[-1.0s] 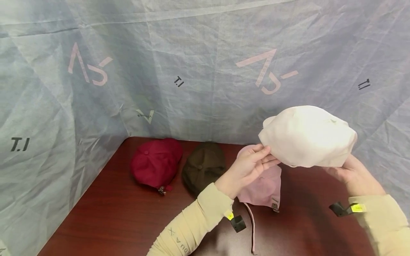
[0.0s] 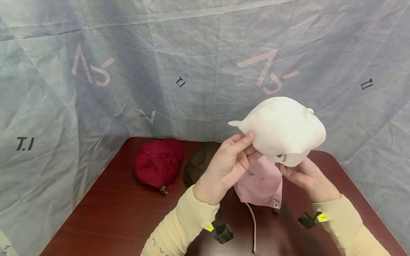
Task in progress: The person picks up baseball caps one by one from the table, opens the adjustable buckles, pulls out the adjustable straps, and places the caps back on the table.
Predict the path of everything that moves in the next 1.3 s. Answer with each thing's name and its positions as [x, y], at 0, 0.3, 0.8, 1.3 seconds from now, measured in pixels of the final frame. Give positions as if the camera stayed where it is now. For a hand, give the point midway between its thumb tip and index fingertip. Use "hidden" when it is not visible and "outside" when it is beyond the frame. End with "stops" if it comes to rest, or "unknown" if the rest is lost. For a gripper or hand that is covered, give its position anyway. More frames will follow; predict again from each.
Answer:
white baseball cap: [282, 130] [275, 128] [264, 119] [256, 118]
left hand: [255, 133] [251, 123] [246, 107] [236, 102]
right hand: [285, 146] [278, 152] [272, 153] [270, 149]

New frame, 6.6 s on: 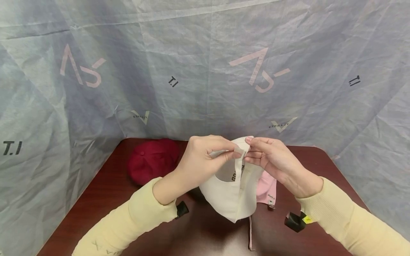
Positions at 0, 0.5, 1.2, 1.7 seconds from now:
white baseball cap: [233, 181] [233, 181] [237, 165] [236, 166]
left hand: [241, 154] [241, 162] [248, 173] [231, 147]
right hand: [246, 143] [248, 143] [254, 134] [257, 133]

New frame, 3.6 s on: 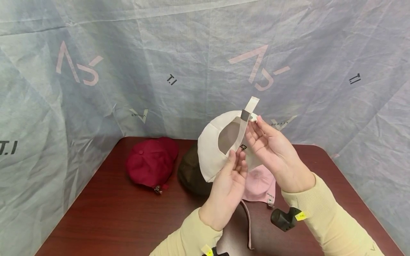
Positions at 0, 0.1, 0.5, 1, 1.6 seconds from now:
left hand: [236, 150] [236, 150] [236, 153] [232, 156] [231, 164]
right hand: [258, 117] [259, 116] [263, 114] [266, 112] [266, 112]

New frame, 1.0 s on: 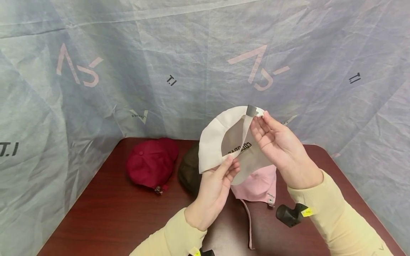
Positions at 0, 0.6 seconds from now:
left hand: [232, 156] [230, 164]

